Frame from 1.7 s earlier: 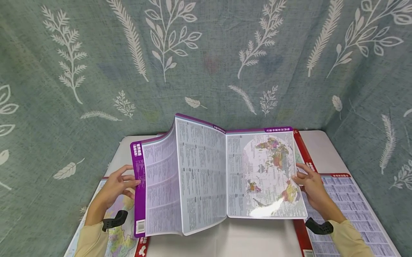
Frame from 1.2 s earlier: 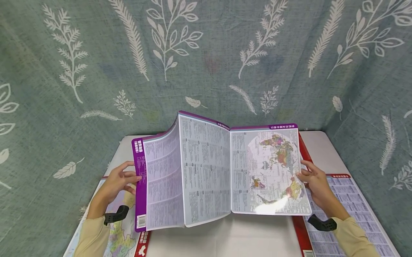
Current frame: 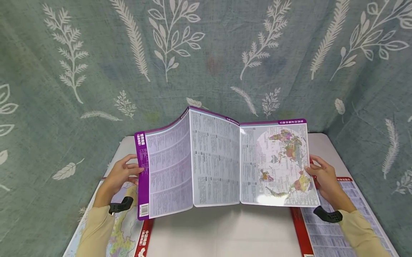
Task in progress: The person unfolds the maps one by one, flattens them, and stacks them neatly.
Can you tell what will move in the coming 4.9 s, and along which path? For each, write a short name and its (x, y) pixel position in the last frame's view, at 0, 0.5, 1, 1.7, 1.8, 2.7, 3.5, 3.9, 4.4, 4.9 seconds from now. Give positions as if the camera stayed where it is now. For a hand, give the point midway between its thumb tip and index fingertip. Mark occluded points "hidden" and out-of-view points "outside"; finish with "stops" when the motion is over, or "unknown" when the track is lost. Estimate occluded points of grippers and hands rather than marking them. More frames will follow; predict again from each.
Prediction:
purple-edged folding world map: (218, 162) (219, 158) (223, 153) (227, 151) (228, 151) (234, 153) (233, 158) (231, 161) stops
left hand: (136, 162) (136, 158) (137, 154) (137, 146) (137, 145) (139, 141) (141, 140) (143, 143) (140, 155) (143, 162)
right hand: (296, 159) (297, 154) (300, 148) (305, 143) (305, 143) (311, 142) (307, 145) (306, 147) (304, 155) (302, 160)

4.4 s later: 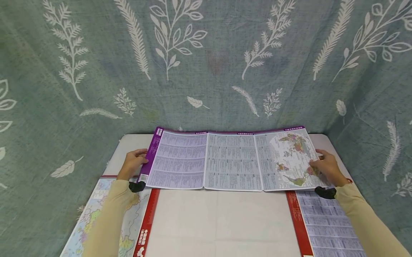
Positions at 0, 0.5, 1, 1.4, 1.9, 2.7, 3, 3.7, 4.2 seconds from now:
left hand: (140, 154) (142, 161) (143, 161) (141, 161) (140, 158) (133, 160) (127, 162) (111, 169) (101, 176)
right hand: (305, 156) (302, 161) (299, 166) (297, 166) (291, 165) (269, 167) (259, 170) (242, 178) (230, 184)

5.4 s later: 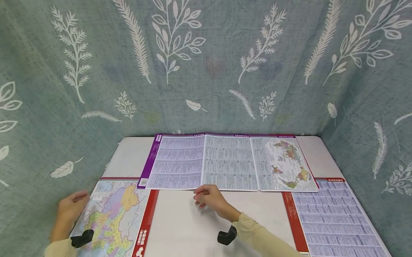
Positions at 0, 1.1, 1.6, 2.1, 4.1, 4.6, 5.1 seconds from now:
red-edged folding China map: (113, 223) (117, 222) (120, 224) (122, 228) (134, 228) (141, 225) (144, 223)
right hand: (188, 195) (154, 208) (151, 213) (152, 219) (166, 218) (173, 213) (176, 213)

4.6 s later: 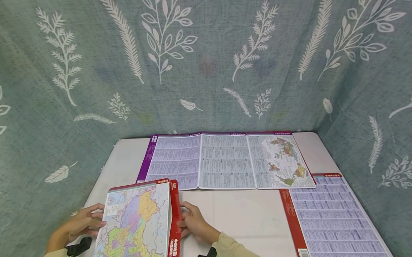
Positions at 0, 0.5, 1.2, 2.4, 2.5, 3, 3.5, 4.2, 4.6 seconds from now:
red-edged folding China map: (136, 228) (139, 226) (147, 220) (160, 214) (161, 212) (166, 207) (171, 204) (179, 194) (182, 190)
right hand: (169, 215) (173, 215) (182, 207) (201, 198) (202, 197) (208, 195) (216, 191) (226, 181) (232, 176)

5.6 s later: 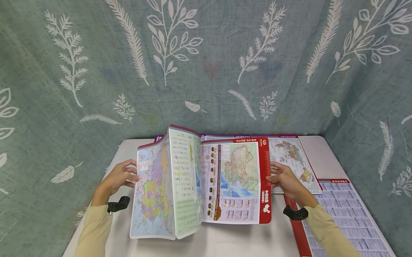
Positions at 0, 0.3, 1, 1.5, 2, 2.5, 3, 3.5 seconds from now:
red-edged folding China map: (189, 182) (190, 180) (193, 174) (196, 172) (200, 170) (204, 166) (207, 163) (213, 159)
left hand: (133, 171) (132, 171) (131, 170) (131, 171) (131, 169) (131, 166) (132, 165) (135, 158)
right hand: (256, 169) (260, 167) (273, 162) (280, 160) (285, 157) (290, 155) (293, 152) (298, 149)

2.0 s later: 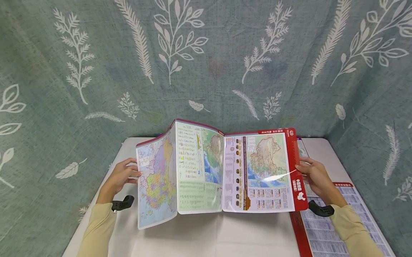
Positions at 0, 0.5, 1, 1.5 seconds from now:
red-edged folding China map: (203, 169) (206, 166) (210, 163) (216, 158)
left hand: (134, 167) (135, 164) (135, 162) (138, 155)
right hand: (288, 159) (293, 156) (297, 153) (302, 151)

